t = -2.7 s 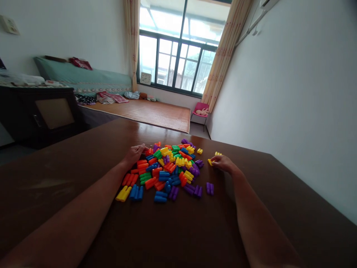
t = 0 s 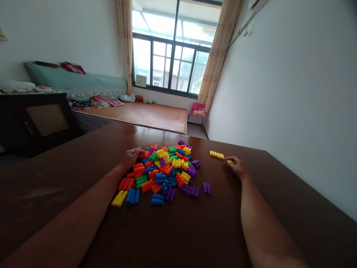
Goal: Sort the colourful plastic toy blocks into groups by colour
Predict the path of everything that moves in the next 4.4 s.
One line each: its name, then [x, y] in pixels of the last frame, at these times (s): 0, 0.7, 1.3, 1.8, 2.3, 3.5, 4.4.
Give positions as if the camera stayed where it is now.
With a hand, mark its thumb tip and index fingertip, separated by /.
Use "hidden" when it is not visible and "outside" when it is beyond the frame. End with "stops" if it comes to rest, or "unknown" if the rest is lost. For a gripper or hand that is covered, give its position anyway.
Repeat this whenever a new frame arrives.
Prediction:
yellow toy block: [229, 162] [226, 158] [226, 157] [224, 156] [225, 157] hidden hidden
yellow toy block: [187, 150] [187, 150] [187, 150] [187, 150] [187, 150] [210, 152] [211, 151]
right hand: [229, 163]/[227, 160] [229, 162]/[225, 157] [228, 162]/[225, 161] [227, 161]/[224, 155] [228, 161]/[223, 155] [215, 154]/[211, 150] [209, 151]/[211, 148]

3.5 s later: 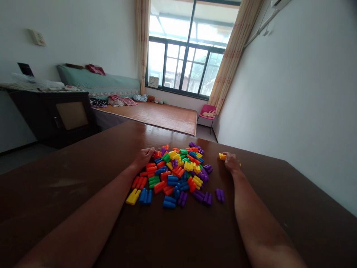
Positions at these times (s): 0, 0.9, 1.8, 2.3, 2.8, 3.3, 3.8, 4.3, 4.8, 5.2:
yellow toy block: [189, 167] [189, 167] [191, 167] [224, 165] [226, 164] stops
yellow toy block: [196, 169] [196, 169] [196, 169] [196, 169] [196, 169] [230, 155] hidden hidden hidden hidden
right hand: [227, 159]/[223, 154] [222, 155]/[224, 153] [187, 174]/[184, 167] [224, 168]/[226, 164] [222, 160]/[221, 157] [230, 153]/[229, 151] [228, 159]/[230, 160] [224, 161]/[229, 162] [176, 158]/[172, 147] [175, 162]/[173, 158]

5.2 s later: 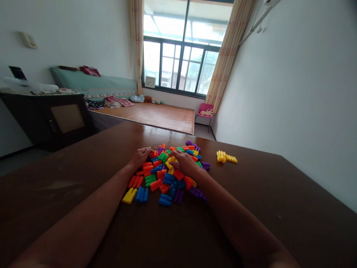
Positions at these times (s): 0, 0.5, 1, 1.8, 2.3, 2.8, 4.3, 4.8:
yellow toy block: [171, 159] [238, 164] [230, 165] stops
yellow toy block: hidden [176, 159] [176, 159] [176, 159] [186, 150] [235, 151] hidden hidden
yellow toy block: hidden hidden hidden hidden [176, 165] [176, 165] hidden [235, 144]
right hand: [170, 161]/[169, 157] [239, 169]/[235, 162] [233, 169]/[231, 162] [173, 162]/[171, 156] [187, 152]/[187, 151] [238, 151]/[240, 154] unknown

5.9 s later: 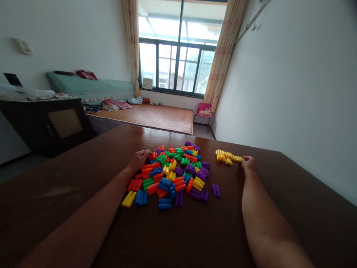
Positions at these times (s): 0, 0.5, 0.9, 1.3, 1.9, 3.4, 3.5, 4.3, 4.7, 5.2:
yellow toy block: [173, 165] [173, 165] [176, 160] [232, 150] hidden hidden hidden hidden hidden hidden
yellow toy block: [198, 184] [198, 184] [198, 184] [198, 184] [198, 184] [205, 163] [209, 158] [235, 155] stops
right hand: [242, 160]/[242, 159] [202, 147]/[201, 146] [180, 160]/[175, 157] [228, 146]/[231, 147] unknown

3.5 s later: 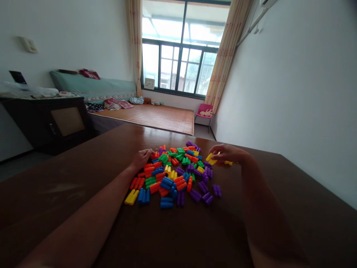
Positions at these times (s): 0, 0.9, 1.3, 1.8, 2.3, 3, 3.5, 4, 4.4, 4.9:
yellow toy block: [211, 159] [236, 157] [236, 158] [238, 159] hidden hidden hidden hidden hidden hidden
yellow toy block: [201, 165] [201, 165] [201, 165] [200, 170] [208, 152] [250, 159] [243, 159] [245, 161] [243, 161] [247, 164]
right hand: [213, 159]/[211, 158] [237, 154]/[240, 159] [240, 154]/[242, 159] [203, 175]/[202, 171] [212, 157]/[209, 153] [252, 158]/[255, 157] [244, 156]/[247, 154] [248, 160]/[248, 157] [247, 159]/[248, 156] [198, 145]/[197, 144]

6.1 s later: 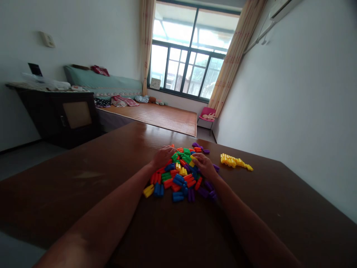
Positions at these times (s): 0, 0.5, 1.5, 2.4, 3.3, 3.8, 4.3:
yellow toy block: [193, 160] [198, 157] [247, 161] [242, 161] hidden hidden hidden
yellow toy block: [183, 172] [183, 172] [183, 172] [183, 172] [215, 152] [241, 164] [240, 166]
left hand: [175, 151]/[177, 153] [180, 158]/[181, 156] [167, 147]/[165, 148] [170, 151]/[165, 155] [166, 146]/[166, 152] stops
right hand: [193, 160]/[192, 157] [199, 159]/[199, 155] [245, 159]/[249, 161] [248, 157]/[245, 157] [218, 156]/[219, 152] [240, 161]/[243, 166] [212, 170]/[214, 165]

